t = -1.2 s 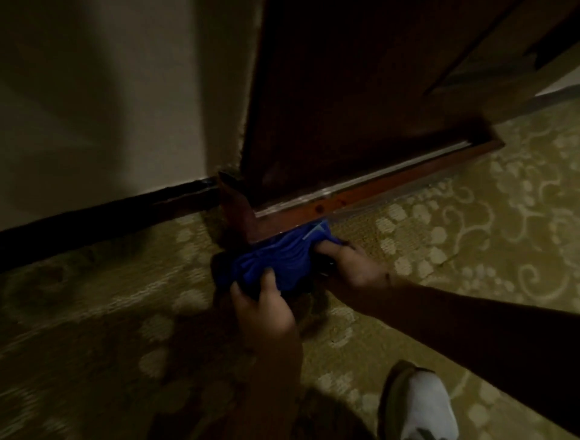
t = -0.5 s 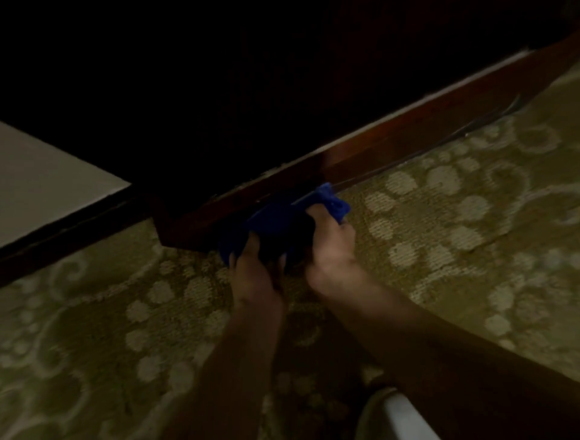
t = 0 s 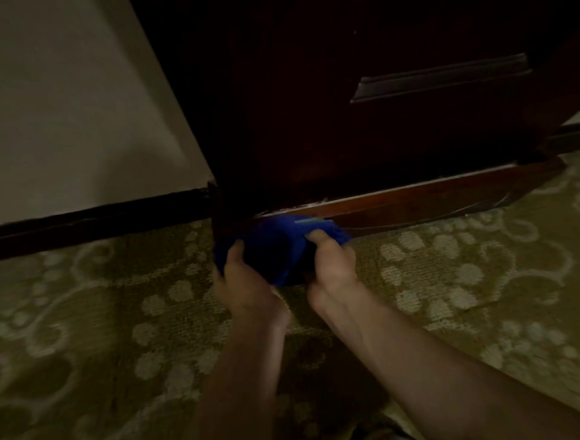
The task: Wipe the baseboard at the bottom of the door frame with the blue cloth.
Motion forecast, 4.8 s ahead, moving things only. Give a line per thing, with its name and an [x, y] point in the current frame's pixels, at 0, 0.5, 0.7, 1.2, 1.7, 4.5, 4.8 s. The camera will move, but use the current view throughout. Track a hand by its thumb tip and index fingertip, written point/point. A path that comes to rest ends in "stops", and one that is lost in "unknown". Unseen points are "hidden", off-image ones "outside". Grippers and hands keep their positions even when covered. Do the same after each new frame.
blue cloth: [279, 248] [305, 253] [370, 225] [308, 247] [384, 232] [438, 202] [365, 227]
left hand: [243, 243]/[230, 245] [276, 248]/[250, 256] [341, 228]/[325, 230] [279, 258]/[278, 261] [357, 232]/[349, 235] [397, 209]/[381, 217] [324, 227]/[304, 227]
right hand: [308, 237]/[312, 231] [327, 245]/[327, 240] [393, 227]/[392, 220] [354, 242]/[347, 237] [413, 230]/[408, 226] [478, 186]/[482, 189] [405, 217]/[404, 215]

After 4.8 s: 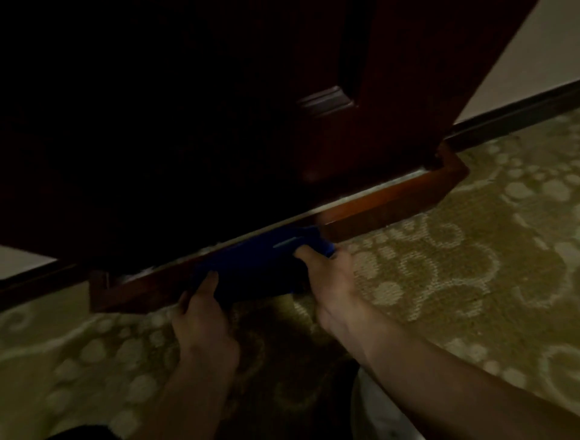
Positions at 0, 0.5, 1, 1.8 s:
blue cloth: [260, 266] [155, 311] [256, 318] [237, 343]
left hand: [212, 275]/[203, 271] [104, 313]/[104, 302] [219, 330]/[216, 343] [188, 394]/[192, 408]
right hand: [296, 252]/[299, 247] [188, 293]/[198, 282] [282, 307]/[289, 300] [294, 342]/[314, 352]

